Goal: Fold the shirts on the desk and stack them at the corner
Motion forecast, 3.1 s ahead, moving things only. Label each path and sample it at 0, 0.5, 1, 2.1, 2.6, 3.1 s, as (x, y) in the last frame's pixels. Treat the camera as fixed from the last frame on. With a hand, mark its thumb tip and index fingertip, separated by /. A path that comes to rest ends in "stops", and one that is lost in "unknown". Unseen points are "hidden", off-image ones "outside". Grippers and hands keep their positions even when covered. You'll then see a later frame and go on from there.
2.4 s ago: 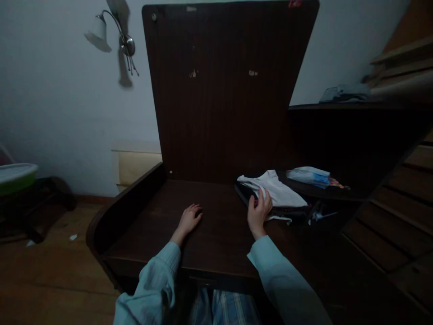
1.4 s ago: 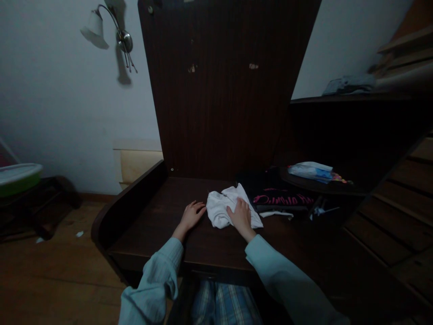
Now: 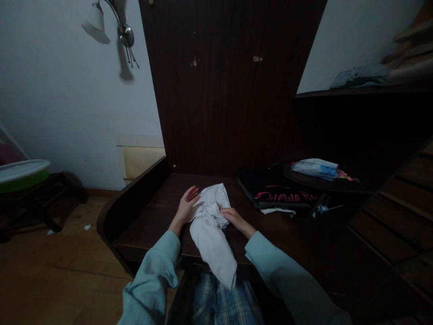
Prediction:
white shirt: (212, 229) (212, 230) (205, 222) (204, 201) (206, 207) (200, 198)
left hand: (199, 198)/(196, 188) (187, 195)/(187, 196) (187, 194)/(174, 185) (152, 193)/(163, 190) (170, 193)/(172, 190) (146, 194)/(158, 187)
right hand: (222, 215)/(225, 220) (240, 197)/(238, 200) (213, 223)/(215, 204) (237, 208)/(234, 207) (236, 205)/(236, 205) unknown

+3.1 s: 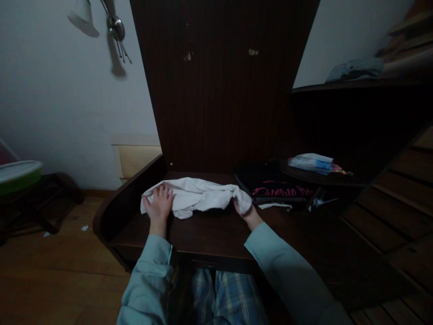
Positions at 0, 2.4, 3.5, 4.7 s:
white shirt: (198, 195) (213, 205) hidden (170, 174)
left hand: (142, 193)/(155, 186) (171, 189)/(169, 188) unknown

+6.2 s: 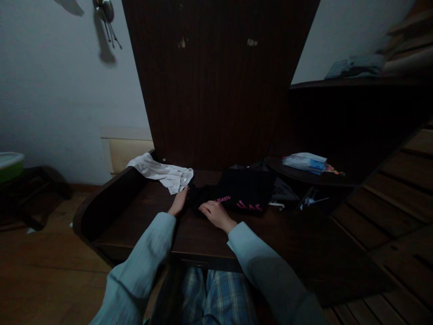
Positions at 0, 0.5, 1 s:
black shirt with pink lettering: (233, 193) (217, 190) (205, 194)
left hand: (189, 187)/(193, 194) (177, 188)/(173, 184) (162, 184)/(165, 179)
right hand: (202, 206)/(201, 212) (232, 190)/(235, 180) (221, 191)/(228, 183)

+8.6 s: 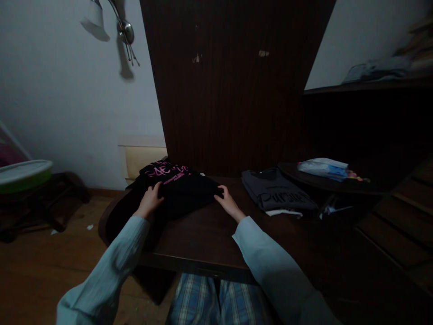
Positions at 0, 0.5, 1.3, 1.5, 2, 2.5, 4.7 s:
black shirt with pink lettering: (175, 188) (187, 186) (183, 177) stops
gray shirt with black lettering: (275, 191) (275, 191) (275, 191) (278, 190) (280, 192) (252, 197) (208, 197)
left hand: (163, 196)/(161, 183) (180, 197)/(166, 183) (195, 190)/(188, 181) (195, 192)/(187, 182) (207, 197)/(206, 187) unknown
right hand: (215, 196)/(217, 188) (225, 201)/(230, 189) (262, 190)/(267, 181) (259, 192)/(265, 189) (267, 189)/(266, 190) (217, 214)/(212, 215) (257, 197)/(260, 186)

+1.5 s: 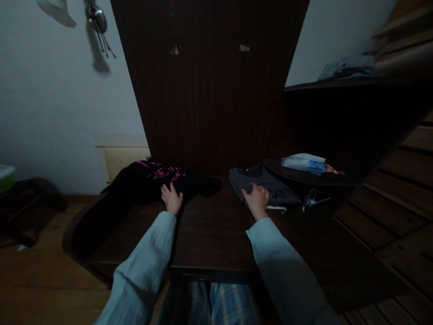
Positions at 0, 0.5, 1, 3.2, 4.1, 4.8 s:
black shirt with pink lettering: (160, 181) (146, 173) stops
gray shirt with black lettering: (262, 187) (264, 188) (236, 196) (191, 198) (190, 202) (199, 197)
left hand: (180, 193)/(171, 183) (193, 197)/(191, 187) unknown
right hand: (245, 190)/(251, 186) (252, 186)/(251, 187) (202, 215)/(197, 216) (242, 195)/(244, 184) (222, 200)/(224, 201) (247, 189)/(250, 188)

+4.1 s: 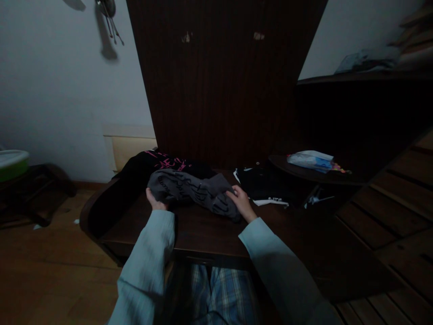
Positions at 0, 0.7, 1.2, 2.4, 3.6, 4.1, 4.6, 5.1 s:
gray shirt with black lettering: (196, 191) (204, 187) (202, 187) (198, 186) (200, 187) (198, 188) (194, 195) (163, 172)
right hand: (226, 192)/(228, 193) (251, 183)/(254, 181) (226, 200)/(235, 187) (241, 188)/(238, 183) (250, 183)/(246, 178) (230, 191)/(238, 178) (232, 194)/(229, 188) (220, 181)/(219, 174)

